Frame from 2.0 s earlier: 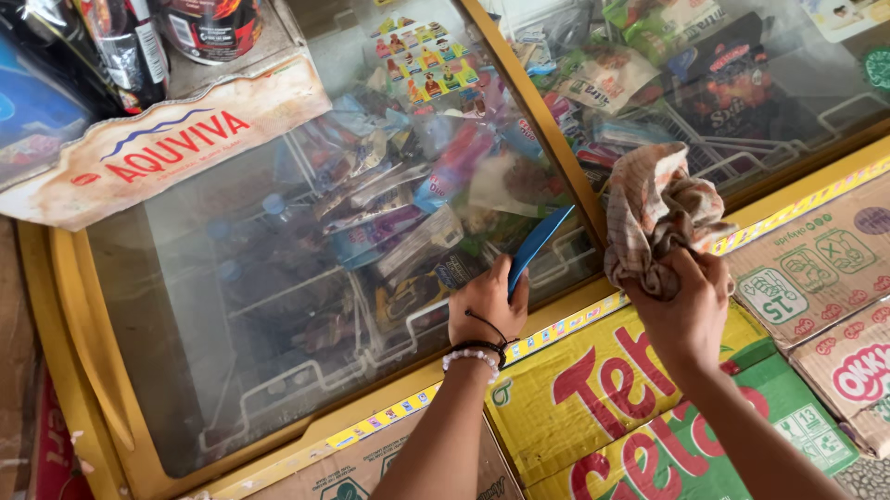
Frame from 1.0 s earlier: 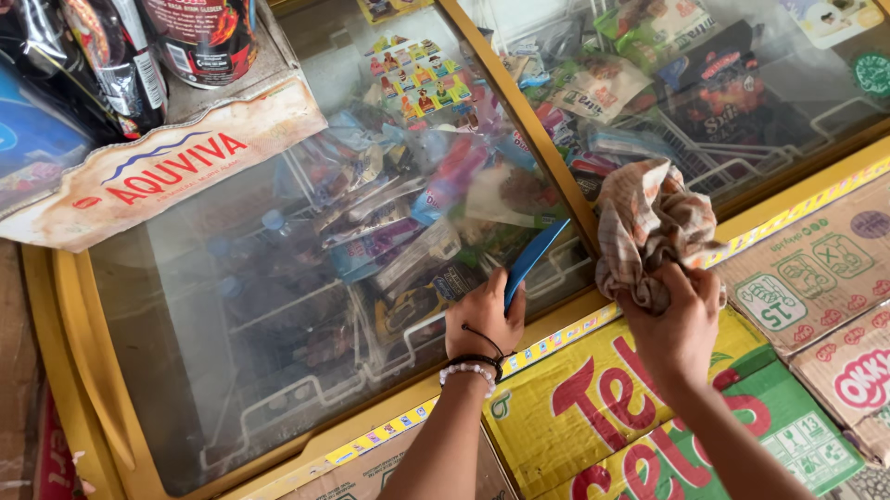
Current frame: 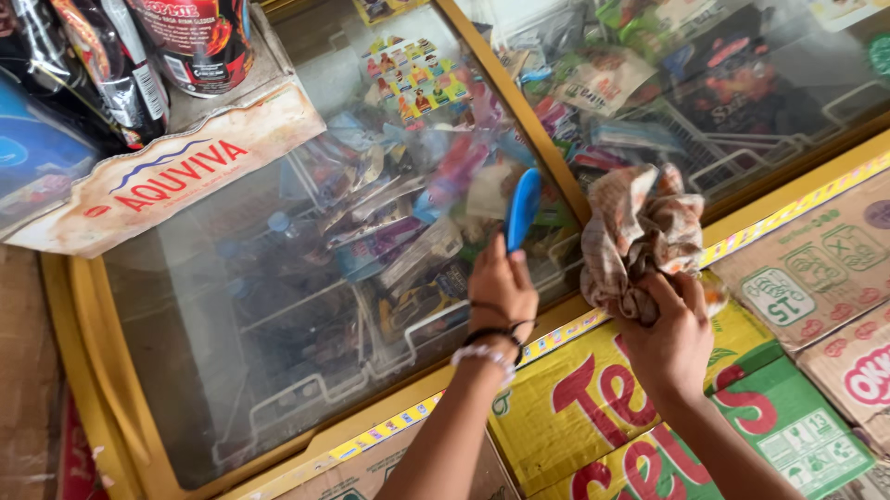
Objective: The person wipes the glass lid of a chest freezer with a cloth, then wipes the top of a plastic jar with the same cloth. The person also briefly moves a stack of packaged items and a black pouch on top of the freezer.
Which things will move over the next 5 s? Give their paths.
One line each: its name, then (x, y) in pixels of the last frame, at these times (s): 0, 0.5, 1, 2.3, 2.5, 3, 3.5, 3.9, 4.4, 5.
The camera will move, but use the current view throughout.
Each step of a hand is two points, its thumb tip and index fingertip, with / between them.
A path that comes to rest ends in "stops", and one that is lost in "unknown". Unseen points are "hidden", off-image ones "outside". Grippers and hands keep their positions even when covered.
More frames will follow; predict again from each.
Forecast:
orange and white checked cloth: (644, 239) (632, 238) (636, 238) (663, 204) (666, 193) (652, 217) (658, 214) (648, 223) (659, 208) (607, 243)
blue plastic rice paddle: (517, 231) (420, 255) (428, 137) (444, 159) stops
left hand: (516, 250)/(507, 237) (413, 300)/(408, 236) (413, 171)/(420, 133) (625, 264)/(653, 223) (636, 259)/(658, 216) (611, 272)/(628, 243) (633, 255)/(652, 225) (617, 259)/(631, 244) (643, 225)/(646, 222) (579, 282)/(581, 274)
right hand: (617, 305)/(644, 272) (606, 297)/(632, 268) (605, 296)/(632, 268) (663, 268)/(673, 226) (654, 261)/(671, 227) (624, 279)/(640, 255) (648, 279)/(659, 245) (624, 296)/(641, 265) (662, 276)/(662, 237) (605, 309)/(606, 278)

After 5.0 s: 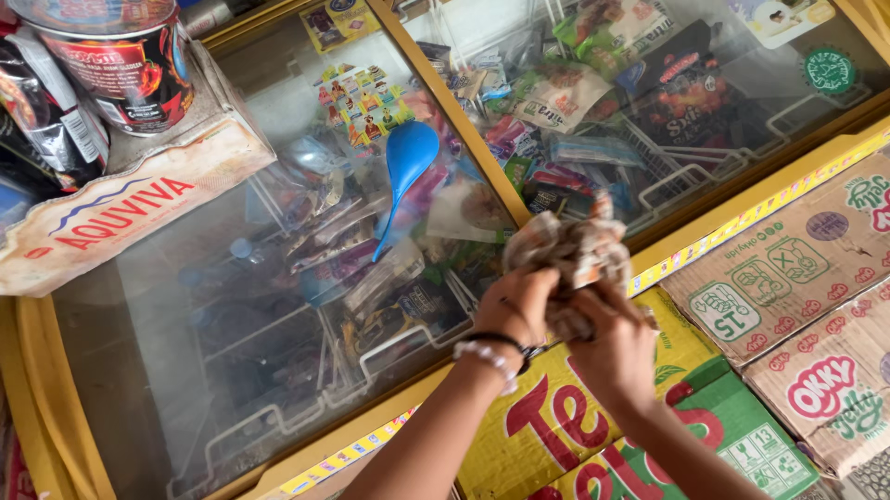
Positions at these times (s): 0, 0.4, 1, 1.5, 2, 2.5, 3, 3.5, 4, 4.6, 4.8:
orange and white checked cloth: (573, 258) (494, 290) (626, 232) (649, 218) (599, 238) (498, 282) (566, 248) (496, 299) (432, 319) (570, 241) (618, 219)
left hand: (547, 298)/(548, 290) (463, 350)/(470, 336) (618, 270)/(622, 252) (634, 247)/(637, 238) (566, 285)/(571, 275) (467, 343)/(473, 329) (547, 301)/(551, 289) (458, 363)/(461, 348) (414, 389)/(417, 376) (549, 298)/(561, 286) (600, 271)/(612, 261)
right hand: (570, 326)/(570, 296) (498, 373)/(484, 335) (663, 296)/(656, 254) (673, 281)/(675, 241) (594, 312)/(597, 278) (490, 362)/(484, 333) (573, 331)/(579, 295) (477, 377)/(482, 350) (441, 414)/(435, 377) (591, 323)/(593, 289) (648, 297)/(650, 265)

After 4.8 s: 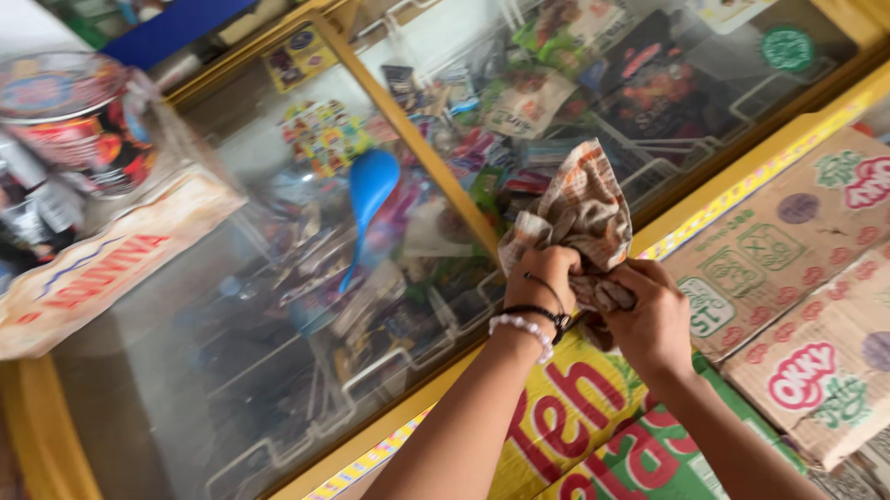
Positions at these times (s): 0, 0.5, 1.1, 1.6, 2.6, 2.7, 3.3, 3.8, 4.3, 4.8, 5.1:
orange and white checked cloth: (577, 226) (639, 172) (614, 208) (590, 222) (657, 171) (656, 172) (601, 203) (578, 209) (595, 196) (641, 166) (636, 171)
left hand: (566, 279)/(577, 268) (628, 214)/(639, 204) (605, 274)/(600, 253) (563, 290)/(573, 231) (653, 190)/(655, 192) (650, 194)/(651, 195) (589, 243)/(586, 242) (564, 247)/(564, 250) (597, 226)/(598, 228) (633, 199)/(646, 182) (627, 199)/(630, 198)
right hand: (613, 301)/(611, 269) (669, 230)/(680, 207) (615, 279)/(632, 256) (601, 304)/(606, 272) (671, 221)/(690, 197) (671, 225)/(687, 200) (610, 273)/(617, 248) (588, 282)/(595, 262) (620, 260)/(633, 238) (659, 222)/(678, 193) (646, 234)/(662, 209)

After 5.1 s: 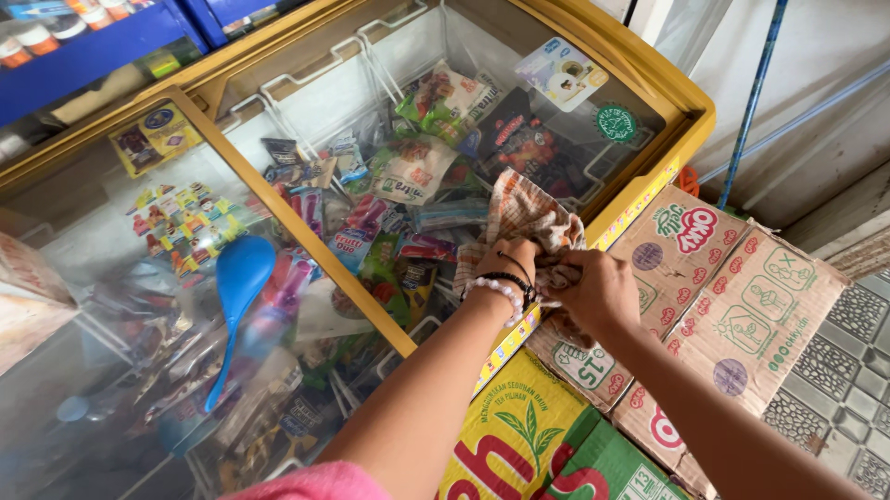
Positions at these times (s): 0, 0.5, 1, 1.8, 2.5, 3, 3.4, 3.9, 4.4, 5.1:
orange and white checked cloth: (533, 232) (474, 293) (485, 268) (597, 172) (580, 182) (508, 225) (514, 219) (571, 187) (607, 160) (607, 164)
left hand: (529, 258)/(533, 255) (451, 369)/(448, 354) (486, 319)/(495, 289) (586, 214)/(599, 176) (573, 230)/(582, 196) (508, 286)/(511, 252) (515, 276)/(520, 239) (579, 231)/(579, 187) (615, 202)/(610, 159) (607, 217)/(608, 174)
right hand: (548, 292)/(559, 266) (492, 378)/(483, 340) (525, 334)/(516, 302) (606, 209)/(625, 189) (589, 235)/(608, 204) (524, 284)/(535, 258) (537, 277)/(545, 251) (586, 227)/(607, 204) (619, 193)/(638, 173) (624, 205)/(643, 176)

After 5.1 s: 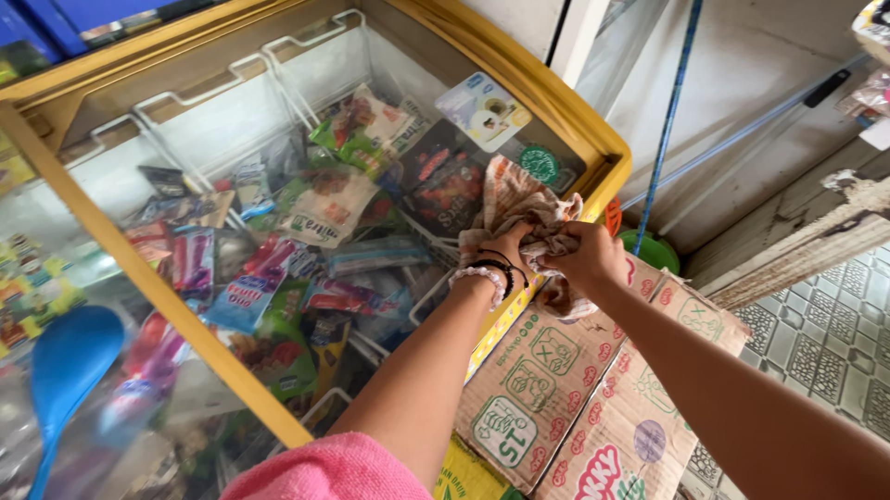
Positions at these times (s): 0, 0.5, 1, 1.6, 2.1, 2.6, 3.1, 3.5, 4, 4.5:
orange and white checked cloth: (526, 218) (503, 243) (446, 289) (383, 359) (383, 359) (422, 324) (485, 262) (537, 211) (547, 205) (520, 230)
left hand: (529, 272)/(529, 226) (499, 294)/(503, 253) (444, 339)/(448, 302) (382, 418)/(385, 379) (375, 444)/(380, 395) (438, 394)/(422, 322) (500, 315)/(487, 254) (549, 261)/(536, 206) (555, 253)/(547, 203) (537, 287)/(523, 238)
right hand: (543, 264)/(561, 231) (519, 297)/(539, 258) (465, 357)/(477, 316) (391, 452)/(409, 407) (396, 435)/(409, 407) (448, 373)/(454, 341) (501, 291)/(523, 265) (545, 234)/(569, 215) (554, 227)/(580, 208) (527, 263)/(549, 238)

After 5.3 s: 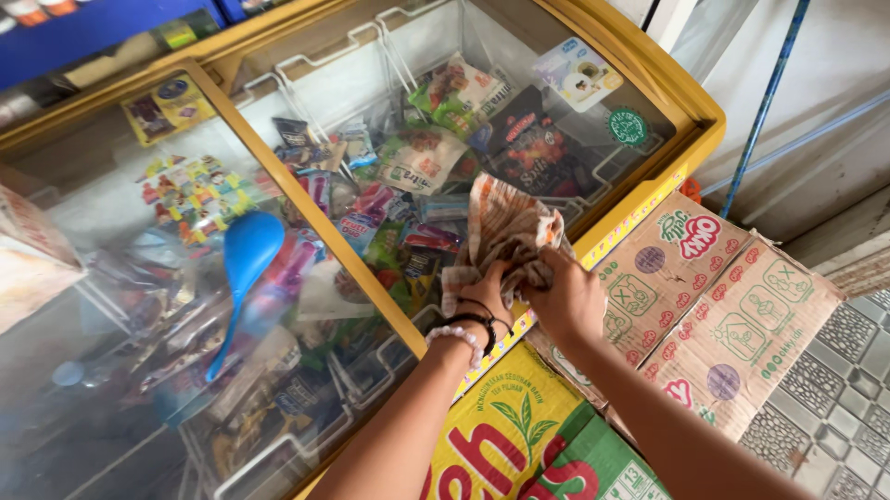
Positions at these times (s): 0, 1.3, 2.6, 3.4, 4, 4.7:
orange and white checked cloth: (509, 240) (622, 170) (655, 144) (573, 178) (501, 245) (425, 321)
left hand: (509, 304)/(509, 266) (623, 215)/(620, 178) (654, 187)/(648, 145) (571, 230)/(563, 210) (509, 317)/(494, 281) (409, 425)/(401, 358)
right hand: (525, 287)/(535, 260) (631, 189)/(653, 176) (664, 169)/(693, 147) (583, 214)/(589, 188) (510, 295)/(518, 262) (421, 393)/(428, 358)

